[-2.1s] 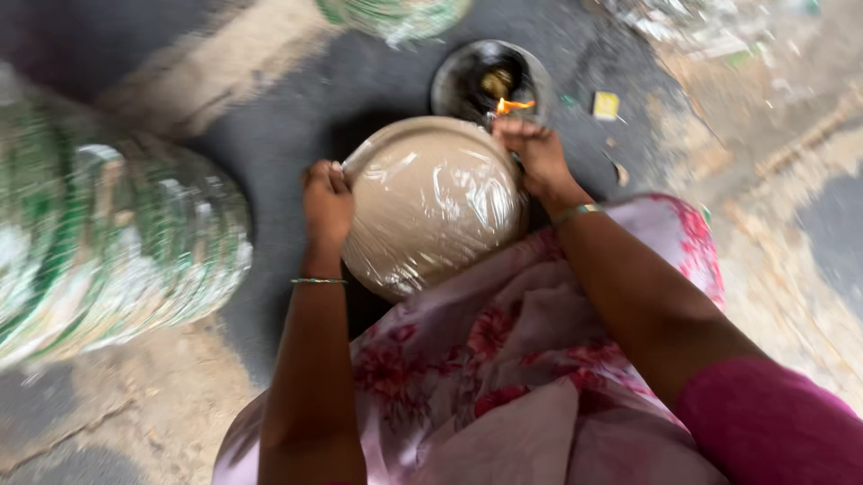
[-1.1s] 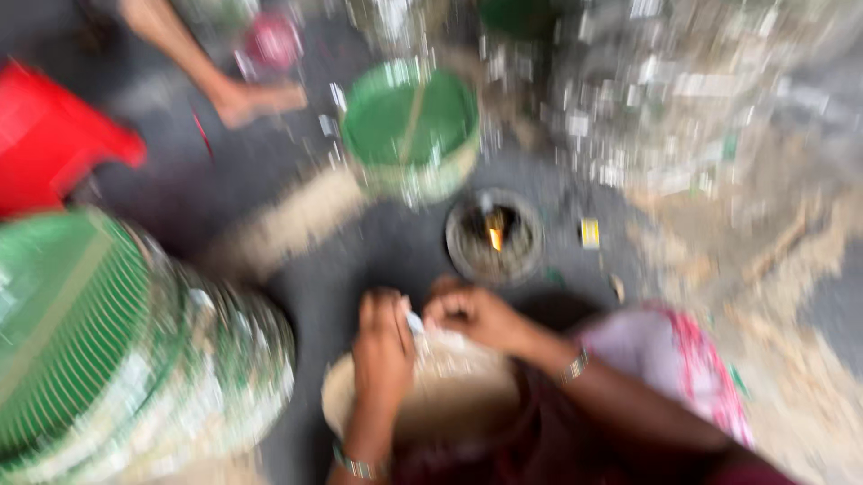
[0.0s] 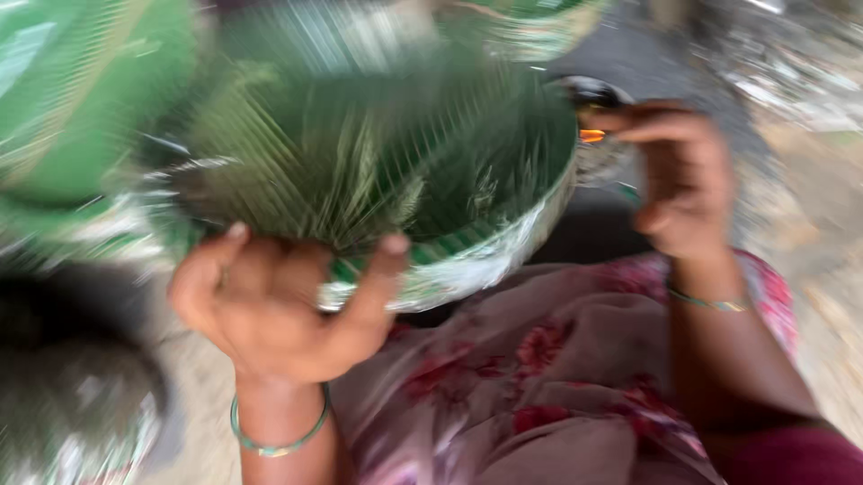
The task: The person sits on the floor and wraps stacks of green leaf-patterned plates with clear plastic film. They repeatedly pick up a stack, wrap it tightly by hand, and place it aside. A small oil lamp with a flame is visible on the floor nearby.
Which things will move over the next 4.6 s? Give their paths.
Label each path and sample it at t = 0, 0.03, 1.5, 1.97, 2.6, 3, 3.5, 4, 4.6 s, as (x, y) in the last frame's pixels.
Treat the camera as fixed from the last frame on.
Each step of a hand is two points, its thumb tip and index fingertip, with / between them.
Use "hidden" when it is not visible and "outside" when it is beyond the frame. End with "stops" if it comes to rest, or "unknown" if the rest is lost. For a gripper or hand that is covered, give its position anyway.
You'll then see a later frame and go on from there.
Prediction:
plastic-wrapped stack of green leaf-patterned plates: (371, 182) (290, 151) hidden (54, 68) hidden hidden hidden hidden hidden
plastic-wrapped stack of green leaf-patterned plates: hidden hidden outside (432, 225) (425, 176) (430, 158) (553, 299) (484, 240) (493, 236)
left hand: (355, 230)/(324, 236) (333, 220)/(311, 217) outside (258, 53)/(291, 60) (365, 219)/(344, 216) (385, 231)/(390, 239) (286, 188)/(281, 180) (404, 146)/(401, 151) (443, 151)/(439, 150)
right hand: (619, 210)/(622, 141) (614, 209)/(621, 145) (570, 153)/(597, 118) (580, 134)/(572, 130) (486, 207)/(530, 180) (511, 194)/(509, 215) (589, 74)/(578, 68) (567, 176)/(568, 174) (582, 180)/(596, 166)

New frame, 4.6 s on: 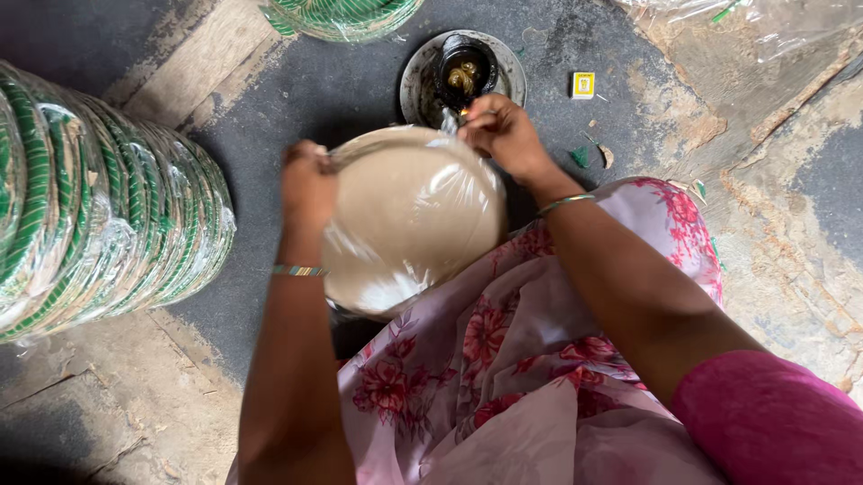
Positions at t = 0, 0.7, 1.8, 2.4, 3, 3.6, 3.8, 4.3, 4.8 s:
plastic-wrapped stack of green leaf-patterned plates: (409, 220) (408, 243) (354, 221) (370, 196) (250, 90) (431, 207) (434, 208) (376, 259) (418, 203)
left hand: (324, 158)/(319, 158) (277, 216)/(284, 221) (314, 299)/(215, 242) (354, 301)/(361, 300) (147, 232)/(137, 224) (333, 162)/(333, 168) (337, 164)/(338, 168) (353, 203)/(345, 193) (329, 213)/(328, 210)
right hand: (464, 136)/(471, 118) (402, 178)/(396, 176) (483, 168)/(444, 128) (469, 222)/(472, 226) (417, 124)/(407, 133) (487, 123)/(482, 115) (493, 120)/(506, 108) (388, 198)/(368, 188) (480, 107)/(474, 115)

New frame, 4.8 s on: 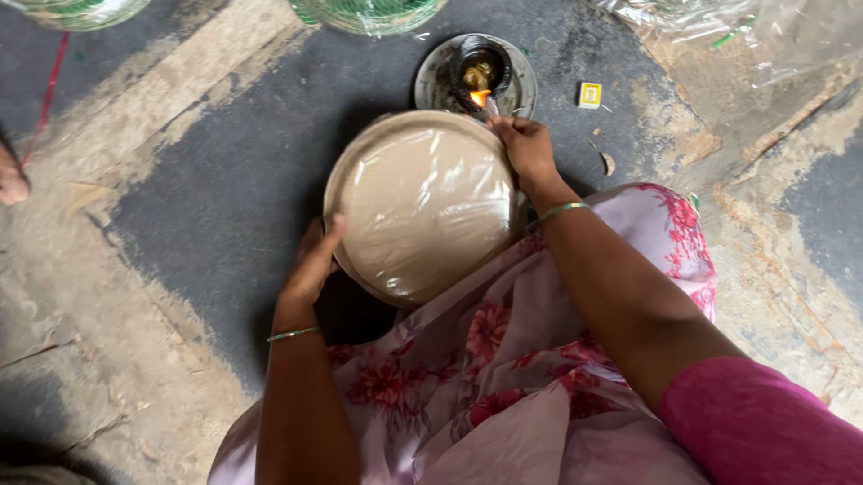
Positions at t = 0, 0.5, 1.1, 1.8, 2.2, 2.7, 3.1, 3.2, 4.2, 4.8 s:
plastic-wrapped stack of green leaf-patterned plates: (422, 207) (382, 228) (96, 295) hidden hidden hidden hidden hidden hidden hidden
plastic-wrapped stack of green leaf-patterned plates: (367, 12) (367, 12) (367, 12) outside (322, 261) (291, 149) (332, 195) (336, 197) (415, 271) (434, 237)
left hand: (333, 212)/(329, 208) (317, 235)/(277, 198) (348, 175)/(299, 130) outside (92, 212)/(104, 195) (249, 282)/(213, 280) (321, 287)/(317, 285) (315, 287)/(323, 292) (303, 190)/(301, 189) (352, 154)/(353, 153)
right hand: (491, 116)/(484, 123) (476, 170)/(465, 158) (454, 208)/(448, 190) (493, 100)/(511, 58) (425, 130)/(412, 141) (454, 166)/(457, 172) (418, 241)/(434, 232) (434, 227)/(439, 227) (468, 177)/(469, 177) (496, 160)/(504, 146)

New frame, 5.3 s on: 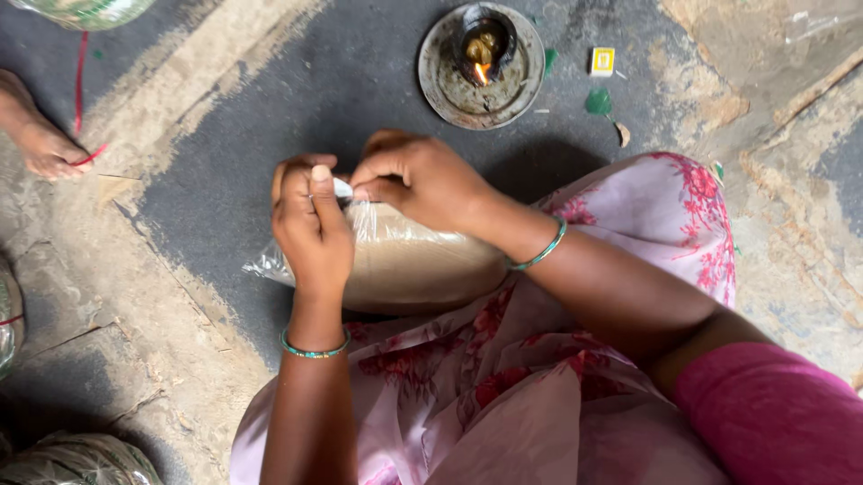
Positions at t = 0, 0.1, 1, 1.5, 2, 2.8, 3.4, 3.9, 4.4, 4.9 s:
plastic-wrapped stack of green leaf-patterned plates: (405, 256) (408, 254) (379, 220) (342, 178) (362, 316) (423, 187) (414, 190) (413, 233) (435, 185) (282, 232)
left hand: (324, 170)/(329, 174) (286, 170)/(295, 175) (325, 246)/(280, 202) (338, 282)/(322, 266) (147, 340)/(149, 329) (320, 145)/(322, 151) (305, 133)/(309, 139) (345, 136)/(342, 135) (363, 208)/(347, 204) (302, 274)/(230, 248)
right hand: (364, 193)/(357, 180) (377, 183)/(372, 175) (472, 162)/(467, 140) (453, 198)/(459, 196) (507, 144)/(494, 142) (489, 114)/(483, 101) (483, 127)/(487, 103) (418, 157)/(414, 150) (502, 100)/(500, 101) (476, 170)/(461, 133)

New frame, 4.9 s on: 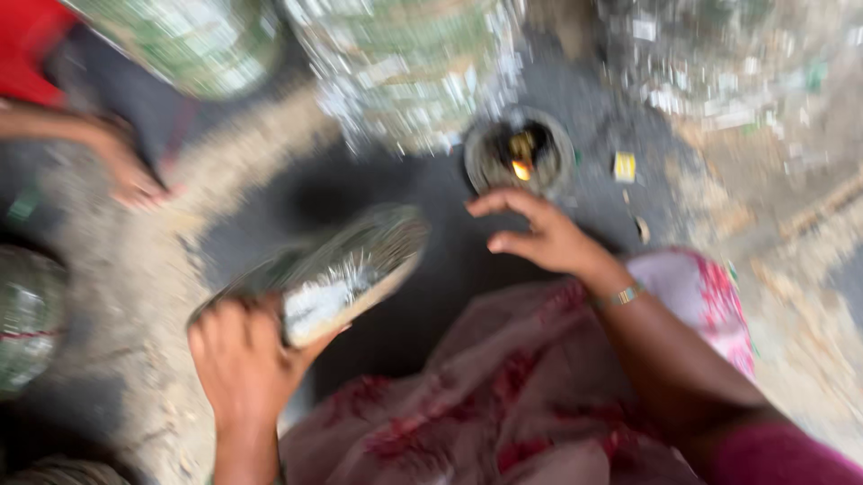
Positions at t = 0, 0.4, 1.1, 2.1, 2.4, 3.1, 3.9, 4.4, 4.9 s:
plastic-wrapped stack of green leaf-patterned plates: (324, 280) (122, 273) hidden hidden hidden hidden hidden hidden hidden
plastic-wrapped stack of green leaf-patterned plates: hidden hidden outside (264, 232) (288, 227) (277, 226) (298, 213) stops
left hand: (328, 323)/(273, 291) outside outside (206, 310)/(203, 321) (207, 254)/(226, 266) (194, 258)/(183, 282) (289, 289)/(292, 296) (265, 279)/(242, 291) (280, 284)/(282, 300)
right hand: (493, 246)/(482, 215) (494, 220)/(488, 214) (538, 6)/outside (329, 298)/(297, 256) (309, 297)/(318, 292) (361, 182)/(387, 155) (368, 231)/(378, 236) stops

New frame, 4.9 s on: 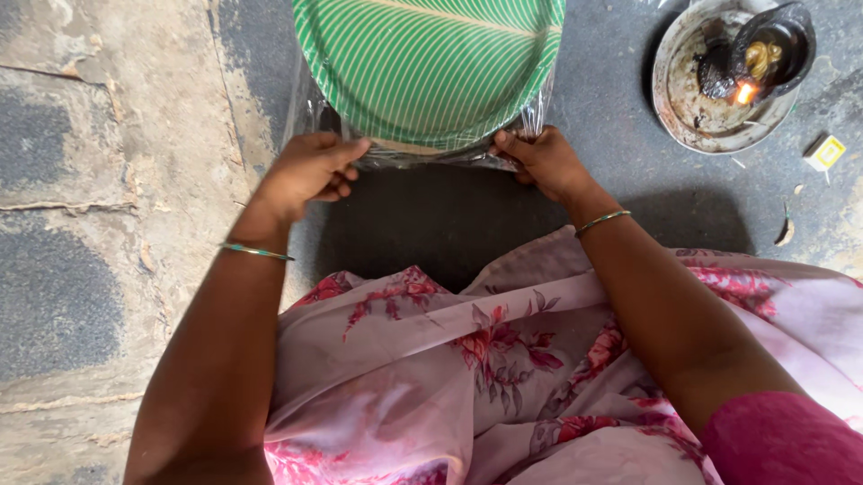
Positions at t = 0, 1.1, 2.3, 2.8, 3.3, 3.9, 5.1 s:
plastic-wrapped stack of green leaf-patterned plates: (427, 54) (432, 61) (411, 70) (749, 398) (621, 351) (560, 207) (645, 188)
left hand: (363, 148)/(350, 166) (353, 73)/(260, 56) (336, 137)/(333, 142) (482, 408)/(488, 396) (409, 99)/(425, 74) (488, 62)/(488, 58) (653, 24)/(681, 23)
right hand: (499, 132)/(498, 153) (506, 131)/(512, 149) (550, 131)/(552, 115) outside outside (705, 155)/(713, 159) (709, 181)/(730, 139)

